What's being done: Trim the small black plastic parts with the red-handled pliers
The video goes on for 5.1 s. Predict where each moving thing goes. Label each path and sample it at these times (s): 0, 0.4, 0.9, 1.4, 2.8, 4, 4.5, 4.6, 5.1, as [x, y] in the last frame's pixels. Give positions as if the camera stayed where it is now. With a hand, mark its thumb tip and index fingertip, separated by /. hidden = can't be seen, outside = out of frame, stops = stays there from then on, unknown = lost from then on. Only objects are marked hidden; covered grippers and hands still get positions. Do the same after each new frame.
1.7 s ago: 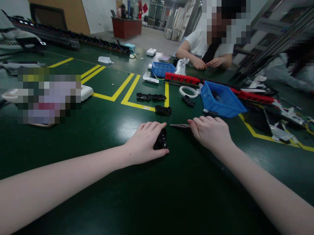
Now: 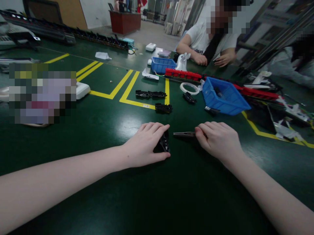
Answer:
red-handled needle-nose pliers: [194, 134] [194, 137] [253, 164] [243, 164] [183, 105] [184, 134] [184, 138] stops
small black plastic part: [163, 143] [164, 146] [166, 150] [164, 149] [168, 151] [163, 141] [161, 145] stops
left hand: [170, 154]/[171, 126] [171, 160]/[174, 127] [172, 165]/[177, 133] [171, 163]/[176, 134] [174, 165]/[178, 133] [177, 153]/[173, 130] [178, 163]/[166, 143] [180, 165]/[166, 143] [177, 167]/[165, 142]
right hand: [196, 129]/[200, 134] [196, 130]/[198, 133] [254, 158]/[251, 156] [247, 159]/[242, 159] [184, 99]/[188, 104] [187, 127]/[183, 129] [187, 131]/[184, 134] [186, 131]/[183, 134] [177, 138]/[178, 132]

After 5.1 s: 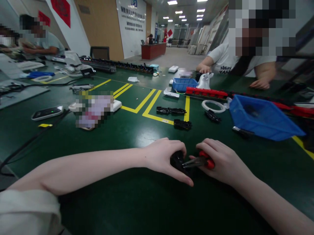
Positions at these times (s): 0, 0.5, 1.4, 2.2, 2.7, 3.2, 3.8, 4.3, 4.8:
red-handled needle-nose pliers: [204, 161] [202, 158] [202, 158] [207, 147] [208, 148] [212, 153] [219, 158] [214, 168] [217, 166]
small black plastic part: [179, 161] [178, 158] [178, 157] [174, 154] [174, 154] [174, 154] [172, 157] [170, 153] [169, 150]
left hand: [193, 188]/[182, 159] [188, 176]/[184, 153] [191, 178]/[182, 152] unknown
right hand: [195, 157]/[196, 151] [198, 157]/[202, 157] [197, 157]/[202, 156] [199, 148]/[204, 145] [199, 149]/[204, 144] [212, 163]/[213, 142] [221, 169]/[227, 156] [219, 180]/[223, 159] [222, 177]/[222, 159]

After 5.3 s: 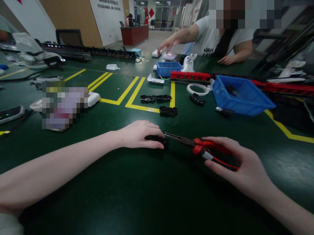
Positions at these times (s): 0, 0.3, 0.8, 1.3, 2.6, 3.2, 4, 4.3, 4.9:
left hand: [163, 147]/[163, 140] [164, 148]/[166, 139] [165, 145]/[166, 138] [164, 145]/[168, 134] [164, 149]/[168, 136] [164, 146]/[168, 134] stops
right hand: [204, 156]/[203, 139] [206, 158]/[205, 138] [205, 160]/[206, 138] [205, 159]/[206, 139] [207, 159]/[207, 137] [206, 159]/[206, 139] [207, 159]/[209, 140] stops

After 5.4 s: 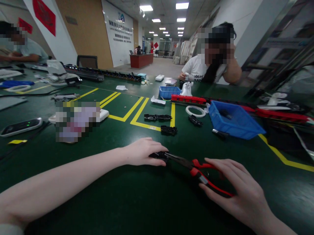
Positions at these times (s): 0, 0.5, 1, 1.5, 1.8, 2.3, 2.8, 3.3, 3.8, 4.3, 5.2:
right hand: [204, 180]/[206, 160] [206, 183]/[204, 162] [203, 182]/[200, 164] [206, 182]/[202, 163] [206, 183]/[202, 163] [206, 181]/[203, 163] [206, 182]/[203, 163] [207, 182]/[202, 163] [208, 180]/[205, 163] [206, 182]/[203, 163] [203, 182]/[200, 163]

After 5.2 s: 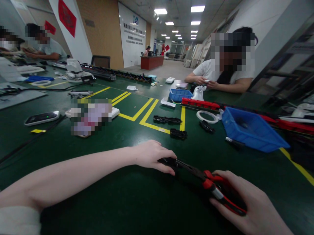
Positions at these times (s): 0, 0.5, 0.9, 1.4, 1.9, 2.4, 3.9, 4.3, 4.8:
left hand: [173, 176]/[174, 160] [173, 175]/[173, 162] [173, 175]/[175, 158] [173, 175]/[176, 158] [173, 173]/[173, 162] [173, 169]/[172, 161] [174, 171]/[173, 161] [174, 170]/[173, 161] [173, 174]/[176, 158]
right hand: [214, 193]/[212, 173] [216, 193]/[217, 173] [211, 192]/[212, 171] [211, 193]/[209, 172] [208, 193]/[210, 170] [210, 189]/[214, 168] stops

